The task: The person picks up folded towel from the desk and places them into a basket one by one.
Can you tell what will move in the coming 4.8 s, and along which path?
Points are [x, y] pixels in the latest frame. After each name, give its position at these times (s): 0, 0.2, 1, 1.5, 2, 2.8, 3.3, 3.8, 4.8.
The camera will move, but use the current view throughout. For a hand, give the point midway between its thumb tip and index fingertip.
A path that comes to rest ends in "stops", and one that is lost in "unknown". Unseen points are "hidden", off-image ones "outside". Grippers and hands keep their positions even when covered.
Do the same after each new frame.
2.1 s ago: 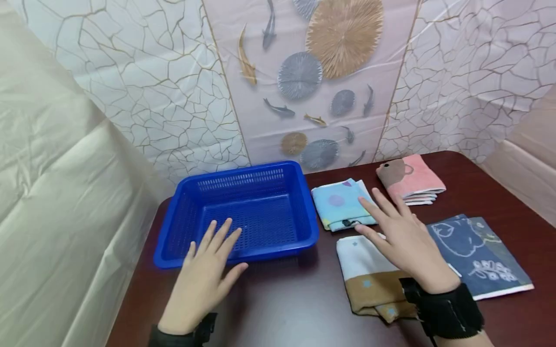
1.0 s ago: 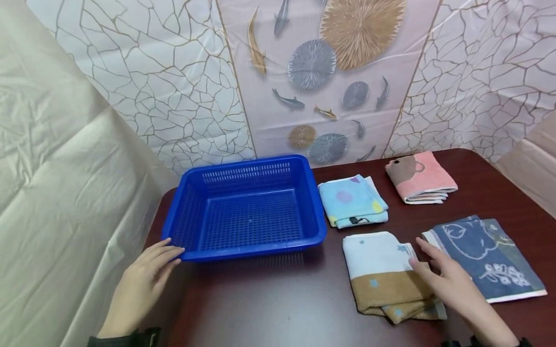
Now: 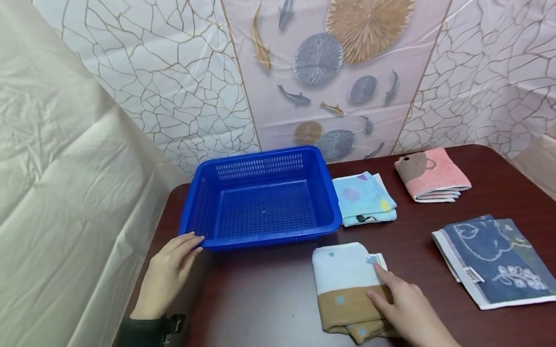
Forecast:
white and brown towel with blue stars: [353, 289] [335, 291] [282, 296] [284, 295] [285, 295] [285, 295] [290, 294] stops
left hand: [208, 242] [208, 242] [209, 242] [207, 245] [229, 281] [239, 289] [247, 287] [255, 285] [272, 283]
right hand: [374, 275] [357, 277] [307, 283] [319, 266] [353, 255] [340, 267] [325, 276] [310, 279] [305, 281]

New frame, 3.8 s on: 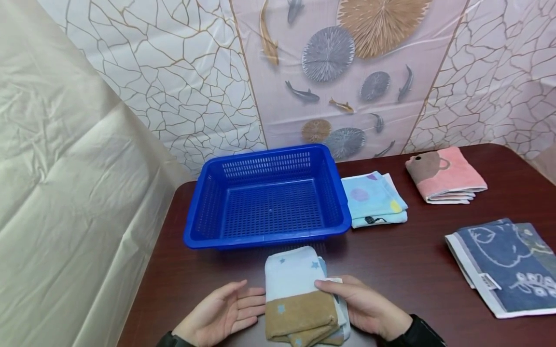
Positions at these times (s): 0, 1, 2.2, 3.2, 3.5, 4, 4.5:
white and brown towel with blue stars: [302, 295] [299, 295] [294, 298] [285, 302] [284, 301] [285, 289] [274, 274]
left hand: [261, 286] [279, 285] [282, 292] [272, 296] [270, 296] [269, 281] [257, 264]
right hand: [317, 282] [312, 284] [310, 285] [302, 288] [300, 288] [303, 273] [294, 255]

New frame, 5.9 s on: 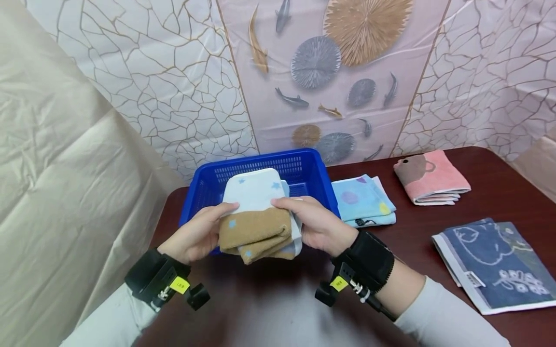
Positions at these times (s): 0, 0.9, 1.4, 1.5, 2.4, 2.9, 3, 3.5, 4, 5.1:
white and brown towel with blue stars: [258, 212] [259, 187] [256, 178] [257, 178] [261, 187] [262, 200] [262, 200] stops
left hand: [246, 205] [249, 180] [248, 173] [248, 172] [254, 182] [250, 188] [249, 188] [244, 187] [244, 163] [209, 227]
right hand: [276, 203] [275, 177] [271, 170] [270, 168] [274, 179] [281, 190] [281, 191] [289, 185] [289, 167] [365, 142]

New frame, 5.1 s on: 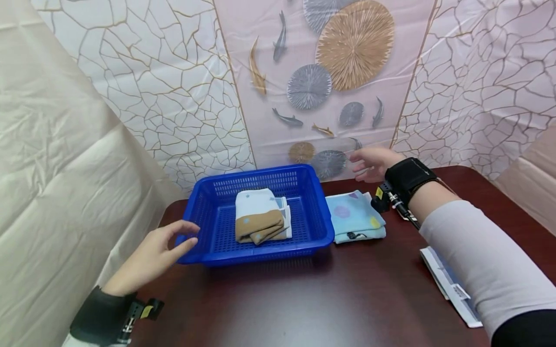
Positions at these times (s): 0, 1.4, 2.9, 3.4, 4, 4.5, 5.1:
light blue towel with colored dots: [354, 215] [353, 216] [357, 227] [359, 235] [362, 250] [359, 268] [353, 283]
left hand: [207, 234] [205, 255] stops
right hand: [355, 157] [359, 197] [361, 209] [364, 216] [366, 229] [364, 243] [362, 257]

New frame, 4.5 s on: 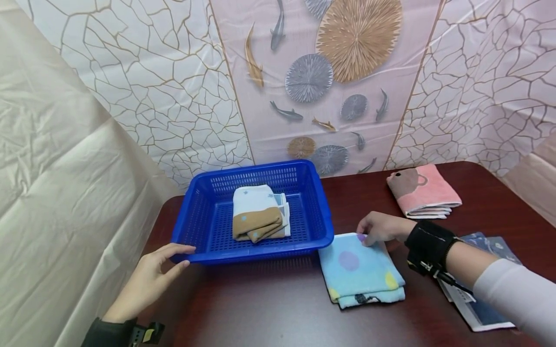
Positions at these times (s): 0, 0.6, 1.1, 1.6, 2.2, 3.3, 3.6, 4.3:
light blue towel with colored dots: [361, 269] [354, 285] [345, 302] [318, 306] [280, 314] [261, 314] stops
left hand: [199, 254] [200, 255] [200, 255] [199, 255] [199, 255] [196, 274] [208, 287] [226, 311]
right hand: [366, 243] [364, 258] [352, 270] [330, 272] [297, 277] [319, 266] [320, 273] [305, 283]

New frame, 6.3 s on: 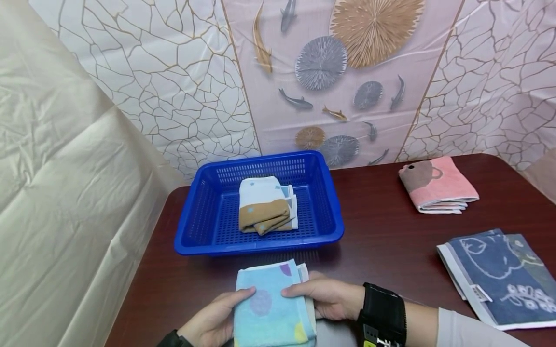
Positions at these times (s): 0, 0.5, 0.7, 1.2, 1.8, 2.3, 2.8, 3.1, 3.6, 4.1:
light blue towel with colored dots: [273, 307] [275, 308] [276, 307] [276, 306] [276, 297] [277, 293] [278, 279] [278, 259] [270, 212] [263, 186]
left hand: [268, 287] [269, 291] [268, 290] [261, 280] [251, 269] [252, 265] [255, 256] [253, 234] [248, 197] [243, 173]
right hand: [286, 289] [289, 290] [290, 288] [293, 283] [294, 271] [298, 264] [299, 244] [299, 222] [292, 185] [283, 167]

